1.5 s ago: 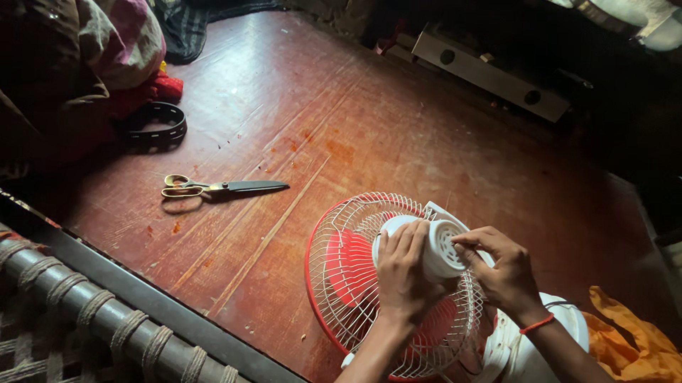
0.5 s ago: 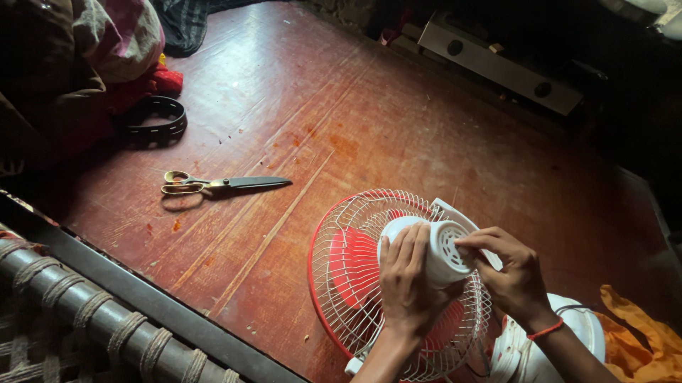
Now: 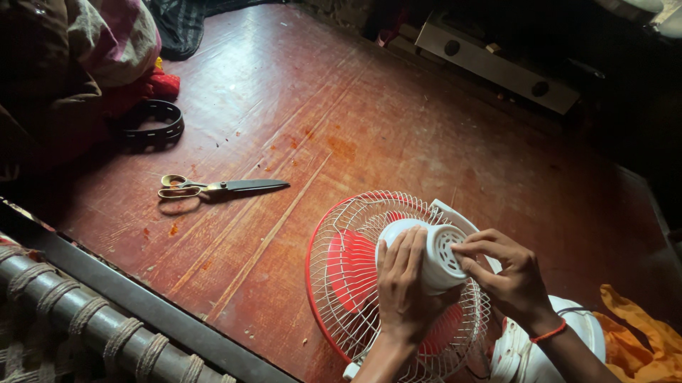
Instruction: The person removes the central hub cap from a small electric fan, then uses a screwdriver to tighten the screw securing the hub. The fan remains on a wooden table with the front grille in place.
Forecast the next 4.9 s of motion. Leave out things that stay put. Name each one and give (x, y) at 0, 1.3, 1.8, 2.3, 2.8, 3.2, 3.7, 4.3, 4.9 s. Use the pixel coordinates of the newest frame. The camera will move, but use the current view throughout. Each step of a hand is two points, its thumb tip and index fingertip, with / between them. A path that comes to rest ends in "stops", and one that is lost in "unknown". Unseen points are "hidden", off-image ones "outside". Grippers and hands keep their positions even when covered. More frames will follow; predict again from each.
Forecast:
left hand: (467, 285)/(421, 231) (462, 279)/(417, 226) (468, 275)/(418, 229) (457, 281)/(417, 227) (464, 277)/(414, 228) (455, 279)/(415, 227) (454, 280)/(414, 227) (455, 282)/(415, 227) (452, 277)/(414, 229)
right hand: (462, 261)/(455, 247) (462, 253)/(454, 241) (461, 253)/(452, 239) (458, 250)/(450, 238) (455, 248)/(451, 238) (460, 250)/(453, 240) stops

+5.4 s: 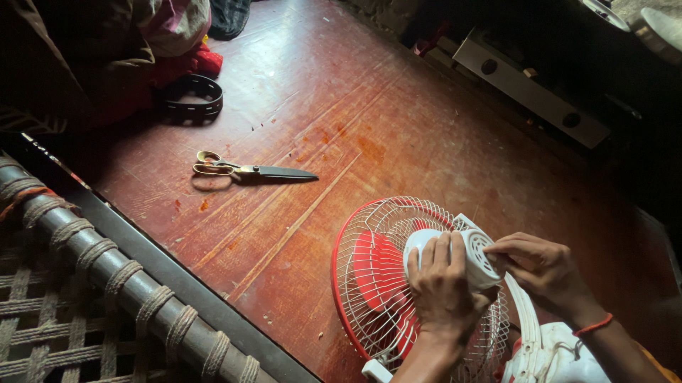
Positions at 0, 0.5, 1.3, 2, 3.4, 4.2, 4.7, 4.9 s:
white vented fan motor cover: (469, 259) (471, 258) (468, 257) (479, 250) (470, 253) (479, 246) (485, 245) (487, 247)
small metal screw: hidden hidden hidden hidden (485, 250) (496, 245) (503, 242) (506, 241)
left hand: (471, 286)/(452, 232) (481, 287)/(455, 232) (490, 282)/(450, 231) (508, 276)/(475, 211) (489, 289)/(464, 220) (501, 277)/(471, 214) (504, 273)/(479, 212) (507, 277)/(480, 216)
right hand: (493, 260)/(488, 249) (500, 260)/(491, 250) (488, 257)/(486, 248) (494, 246)/(493, 236) (490, 255)/(494, 244) (498, 250)/(503, 241) (508, 250)/(509, 239) (511, 247)/(512, 238)

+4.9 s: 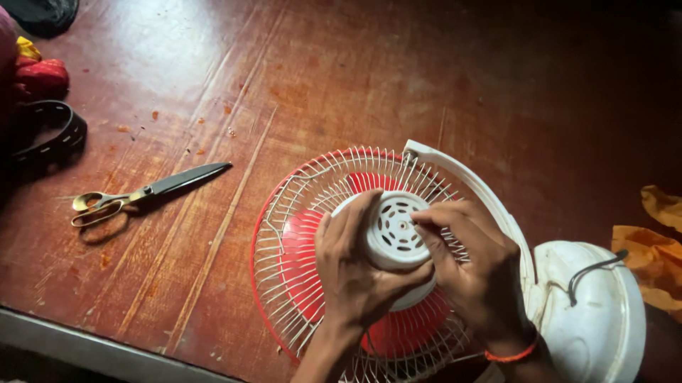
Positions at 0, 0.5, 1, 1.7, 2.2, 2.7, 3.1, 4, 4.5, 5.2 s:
white vented fan motor cover: (396, 231) (397, 229) (401, 225) (407, 226) (412, 231) (406, 228) (401, 225) (395, 228) stops
small metal screw: (412, 221) (412, 218) (421, 217) (434, 221) (442, 228) (423, 228) (416, 225) (408, 220) (406, 222) hidden
left hand: (431, 260)/(377, 193) (433, 257)/(380, 192) (437, 266)/(381, 186) (451, 267)/(392, 185) (459, 272)/(397, 185) (451, 270)/(390, 184) (443, 264)/(384, 182) (440, 263)/(375, 187) (441, 264)/(376, 189) (436, 261)/(373, 190)
right hand: (420, 228)/(418, 214) (418, 225)/(419, 209) (425, 226)/(430, 212) (440, 226)/(443, 212) (446, 233)/(451, 219) (433, 237)/(429, 220) (425, 234)/(420, 217) (416, 230)/(408, 215) (415, 233)/(409, 217) (416, 226)/(407, 207)

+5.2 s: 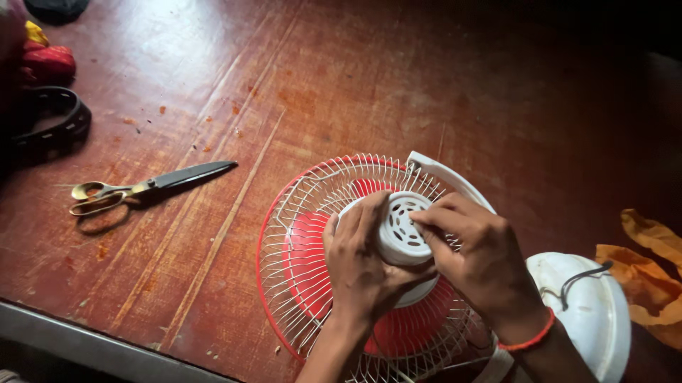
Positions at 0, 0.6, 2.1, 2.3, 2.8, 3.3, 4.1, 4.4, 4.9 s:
white vented fan motor cover: (402, 233) (398, 239) (405, 247) (410, 249) (407, 243) (324, 212) (301, 211) (300, 215) (306, 213)
left hand: (441, 264)/(385, 195) (425, 264)/(380, 192) (432, 273)/(393, 208) (438, 276)/(392, 200) (428, 258)/(373, 177) (254, 199)/(296, 164) (241, 208)/(286, 174) (239, 207)/(285, 173) (246, 209)/(288, 174)
right hand: (424, 231)/(417, 213) (408, 222)/(411, 215) (420, 213)/(425, 211) (439, 221)/(438, 214) (485, 241)/(472, 229) (467, 267)/(458, 254) (440, 256)/(426, 220) (431, 248)/(419, 220) (415, 238)/(426, 222)

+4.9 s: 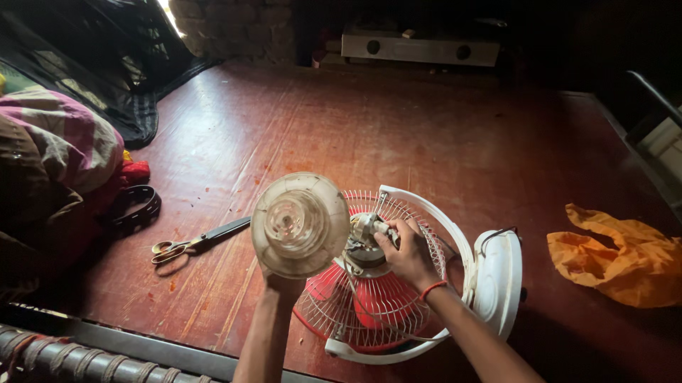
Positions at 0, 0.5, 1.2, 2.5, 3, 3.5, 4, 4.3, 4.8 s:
white vented fan motor cover: (299, 224) (338, 204) (368, 234) stops
left hand: (263, 222)/(287, 205) (310, 192)/(302, 188) (383, 247)/(350, 196) (367, 258)/(344, 208) (369, 259)/(345, 209) stops
right hand: (377, 237)/(386, 227) (417, 239)/(422, 225) (392, 251)/(405, 228) (376, 265)/(385, 223) (376, 266)/(384, 224) (376, 272)/(384, 228) stops

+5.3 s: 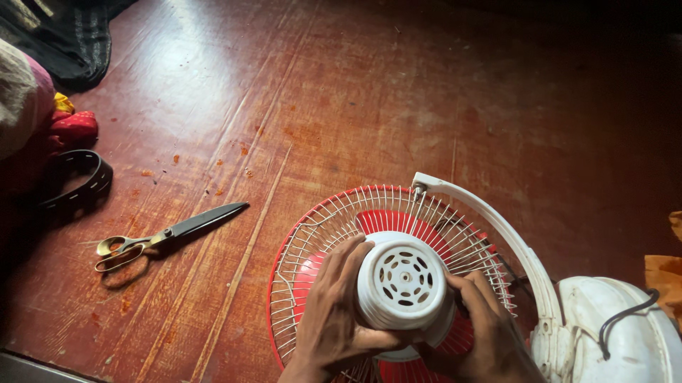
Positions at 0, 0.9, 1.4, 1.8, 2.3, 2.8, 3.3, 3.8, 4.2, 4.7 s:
white vented fan motor cover: (403, 285) (404, 285) (407, 289) (405, 287) (401, 287) (400, 290) stops
left hand: (405, 336)/(367, 247) (412, 339)/(369, 246) (415, 343)/(370, 247) (420, 339)/(369, 244) (411, 336)/(362, 245) (410, 341)/(361, 249) (410, 348)/(360, 254) stops
right hand: (416, 341)/(440, 273) (418, 341)/(441, 277) (426, 346)/(442, 285) (503, 281)/(465, 246) (415, 268)/(410, 261) (409, 284)/(403, 275) (410, 284)/(396, 278) (397, 289)/(405, 277) (388, 282)/(411, 274) (402, 278)/(404, 269)

